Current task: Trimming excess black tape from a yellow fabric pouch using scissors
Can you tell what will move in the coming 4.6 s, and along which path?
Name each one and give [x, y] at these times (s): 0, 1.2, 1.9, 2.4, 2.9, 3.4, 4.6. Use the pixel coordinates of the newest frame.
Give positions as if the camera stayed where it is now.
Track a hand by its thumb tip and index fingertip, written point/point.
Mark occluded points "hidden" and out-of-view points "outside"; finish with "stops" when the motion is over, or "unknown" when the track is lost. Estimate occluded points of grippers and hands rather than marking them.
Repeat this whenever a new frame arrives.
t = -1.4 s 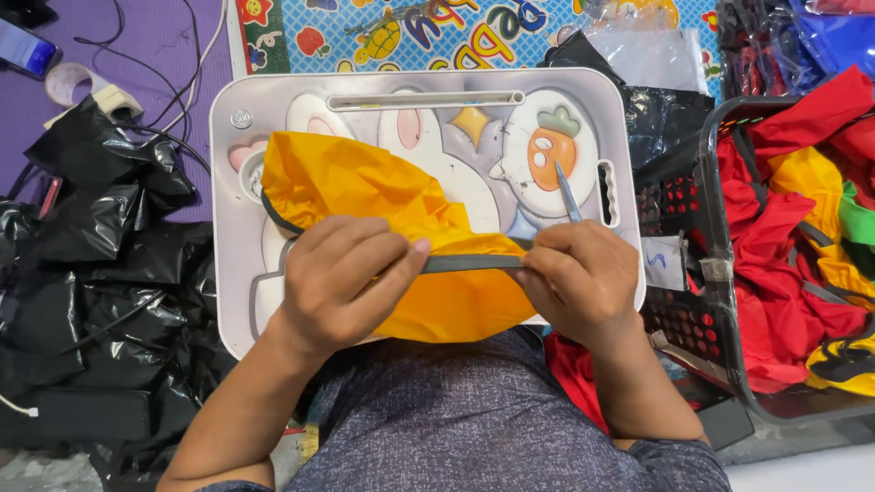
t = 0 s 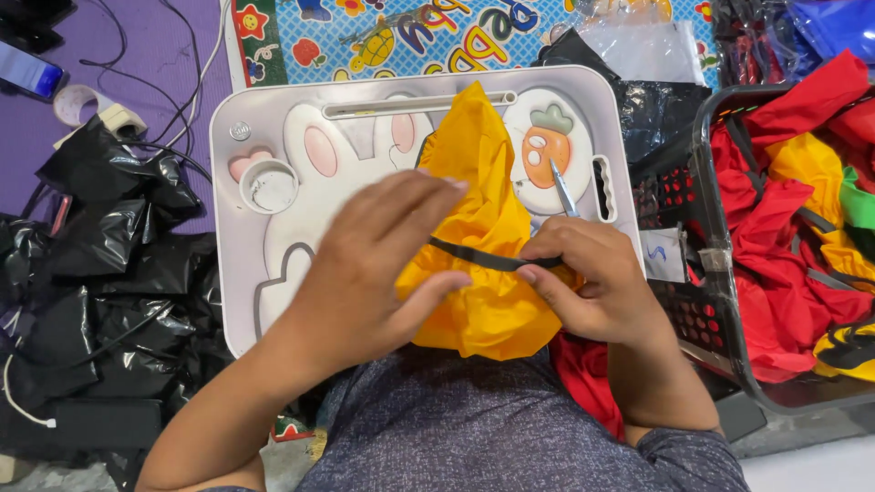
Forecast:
yellow fabric pouch with black trim: [472, 239] [492, 237] [486, 221] [481, 230] [452, 228] [454, 237] [439, 272]
left hand: [468, 274]/[461, 195] [434, 263]/[442, 254] [451, 237]/[467, 244] [418, 228]/[437, 231] [390, 248]/[366, 223] [343, 244]/[338, 229] [460, 232]/[468, 245]
right hand: [521, 267]/[524, 262] [533, 256]/[536, 274] [532, 240]/[536, 250] [510, 265]/[517, 258] [516, 244]/[509, 251] [564, 226]/[572, 230] [538, 256]/[533, 242]

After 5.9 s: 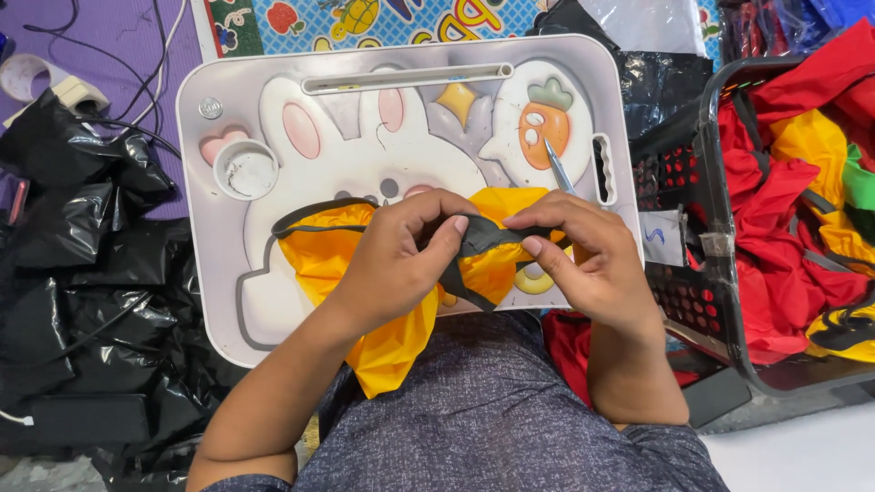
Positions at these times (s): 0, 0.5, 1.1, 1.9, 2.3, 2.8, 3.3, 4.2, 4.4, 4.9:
pink-handled scissors: [565, 184] [565, 184] [565, 184] [565, 184] [565, 184] [565, 184] [565, 184] [565, 184] [565, 184] [576, 220]
left hand: [460, 216]/[485, 217] [471, 228]/[489, 197] [474, 245]/[489, 226] [471, 234]/[467, 225] [472, 241]/[467, 231] [465, 239]/[467, 234] [471, 242]/[454, 225] [470, 230]/[479, 216] [471, 227]/[485, 213] [461, 208]/[467, 193]
right hand: [522, 236]/[510, 225] [506, 231]/[503, 220] [514, 224]/[513, 219] [481, 236]/[488, 229] [474, 239]/[478, 225] [481, 239]/[481, 223] [495, 235]/[497, 230] [511, 226]/[511, 214] [514, 221]/[517, 222] [574, 278]/[597, 269]

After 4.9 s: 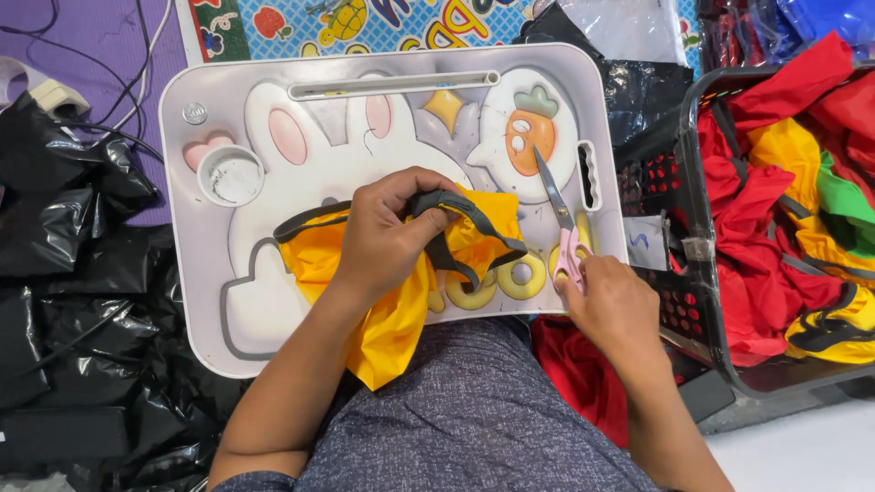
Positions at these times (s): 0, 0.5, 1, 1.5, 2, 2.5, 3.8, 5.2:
yellow fabric pouch with black trim: [403, 277] [404, 273] [399, 276] [398, 276] [396, 279] [397, 283] [395, 285] [399, 235]
pink-handled scissors: [565, 225] [582, 228] [549, 257] [542, 264] [534, 264] [534, 261] [527, 259] [573, 218]
left hand: [452, 214]/[457, 199] [452, 214]/[449, 202] [457, 225]/[455, 210] [458, 236]/[457, 218] [459, 234]/[457, 216] [460, 236]/[456, 221] [452, 242]/[457, 225] [414, 230]/[412, 226]
right hand: [563, 282]/[586, 273] [589, 282]/[587, 266] [556, 313]/[571, 281] [556, 319]/[572, 282] [552, 311]/[558, 284] [547, 305]/[561, 276] [551, 297]/[565, 281] [578, 278]/[589, 253]

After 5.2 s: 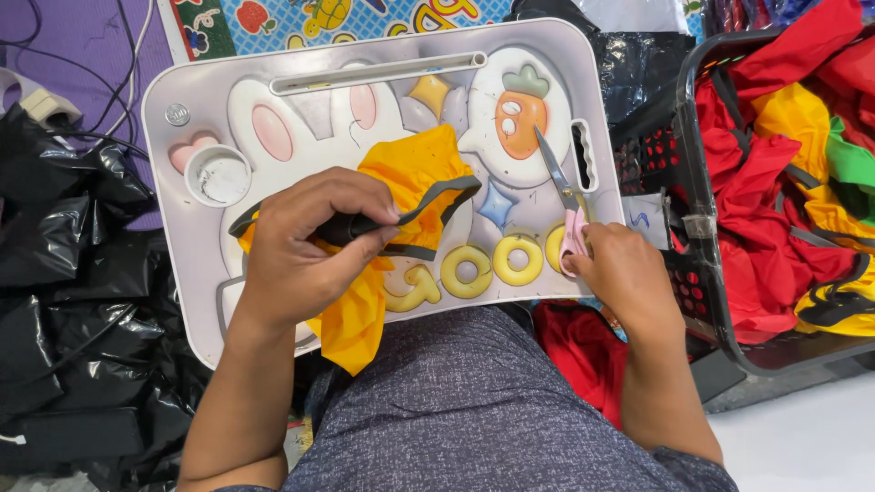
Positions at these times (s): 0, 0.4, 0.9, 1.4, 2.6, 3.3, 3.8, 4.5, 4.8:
yellow fabric pouch with black trim: [376, 232] [382, 241] [370, 235] [367, 242] [374, 260] [371, 262] [375, 262] [367, 256] [367, 257]
pink-handled scissors: [567, 202] [556, 203] [556, 203] [556, 203] [556, 203] [556, 203] [556, 203] [574, 206] [549, 244]
left hand: [393, 226]/[389, 222] [410, 231]/[420, 234] [375, 256]/[390, 285] [406, 250]/[411, 284] [427, 249]/[424, 227] [426, 240]/[426, 225] [421, 235]/[419, 222] [404, 212]/[391, 207] [402, 214]/[392, 215]
right hand: [575, 263]/[586, 237] [476, 213]/[483, 212] [516, 235]/[520, 239] [442, 267]/[445, 264] [454, 240]/[456, 242] [465, 236]/[462, 228] [570, 199]/[564, 200] [575, 261]/[591, 255] [551, 305]/[552, 275]

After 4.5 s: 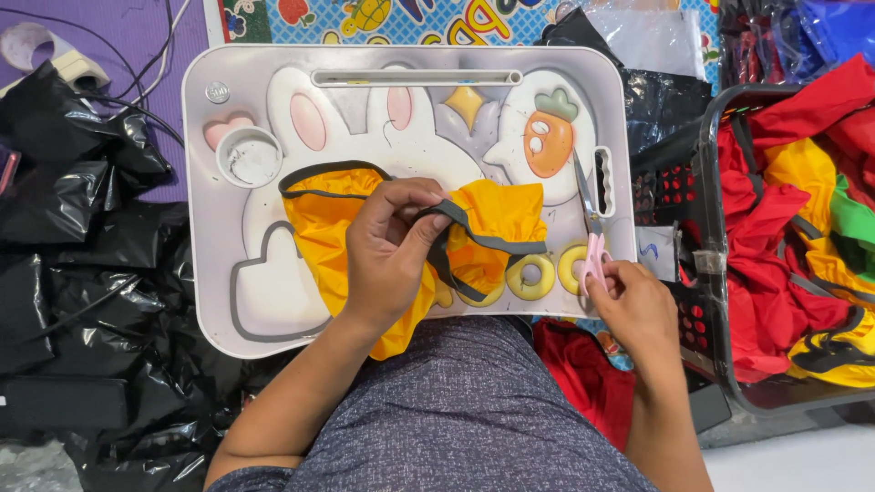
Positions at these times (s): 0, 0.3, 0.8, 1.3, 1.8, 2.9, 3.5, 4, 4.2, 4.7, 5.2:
pink-handled scissors: [592, 228] [570, 260] [534, 275] [521, 266] [510, 266] [529, 259] [537, 271] [533, 272] [527, 268] [555, 265] [519, 275]
left hand: [445, 210]/[433, 203] [442, 211]/[433, 211] [443, 217]/[428, 209] [447, 222]/[432, 219] [443, 223]/[426, 221] [444, 224]/[427, 220] [438, 221]/[421, 216] [444, 229]/[430, 219] [446, 231]/[434, 219] [446, 233]/[437, 221] [445, 228]/[427, 228]
right hand: [587, 281]/[602, 278] [565, 320]/[569, 291] [536, 327]/[566, 304] [531, 309]/[547, 287] [510, 305]/[534, 292] [518, 304]/[541, 291] [537, 327]/[561, 298] [544, 320]/[562, 293] [546, 312]/[556, 289] [544, 323]/[568, 293] [514, 325]/[542, 300]

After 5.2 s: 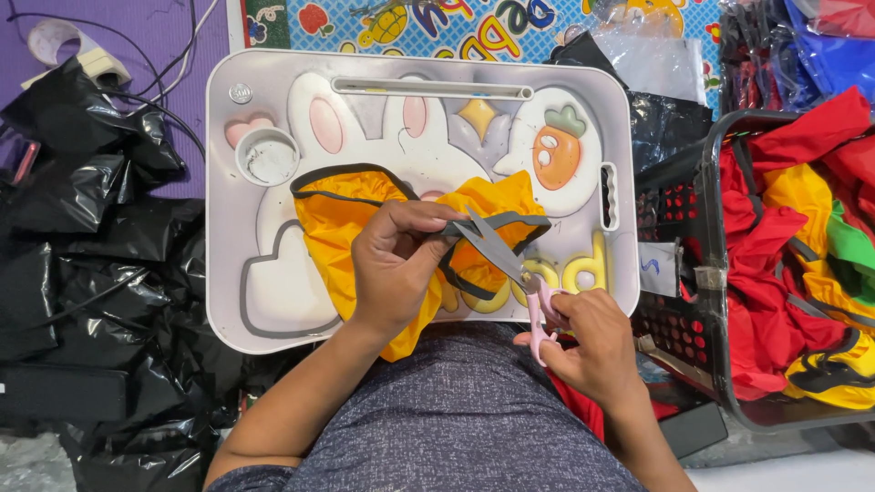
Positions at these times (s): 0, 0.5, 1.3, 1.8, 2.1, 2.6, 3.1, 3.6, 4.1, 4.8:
pink-handled scissors: [526, 280] [515, 277] [506, 273] [511, 279] [511, 279] [526, 278] [522, 278] stops
left hand: [457, 232]/[439, 231] [452, 231]/[432, 237] [448, 230]/[426, 234] [447, 232]/[424, 236] [446, 231]/[423, 237] [443, 230]/[418, 234] [442, 231]/[417, 233] [444, 231]/[417, 235] [443, 235]/[418, 235] [449, 238]/[424, 230]
right hand: [518, 332]/[546, 308] [508, 324]/[536, 305] [516, 318]/[526, 305] [502, 325]/[533, 308] [510, 321]/[533, 310] [519, 323]/[546, 306] [522, 321]/[543, 311] stops

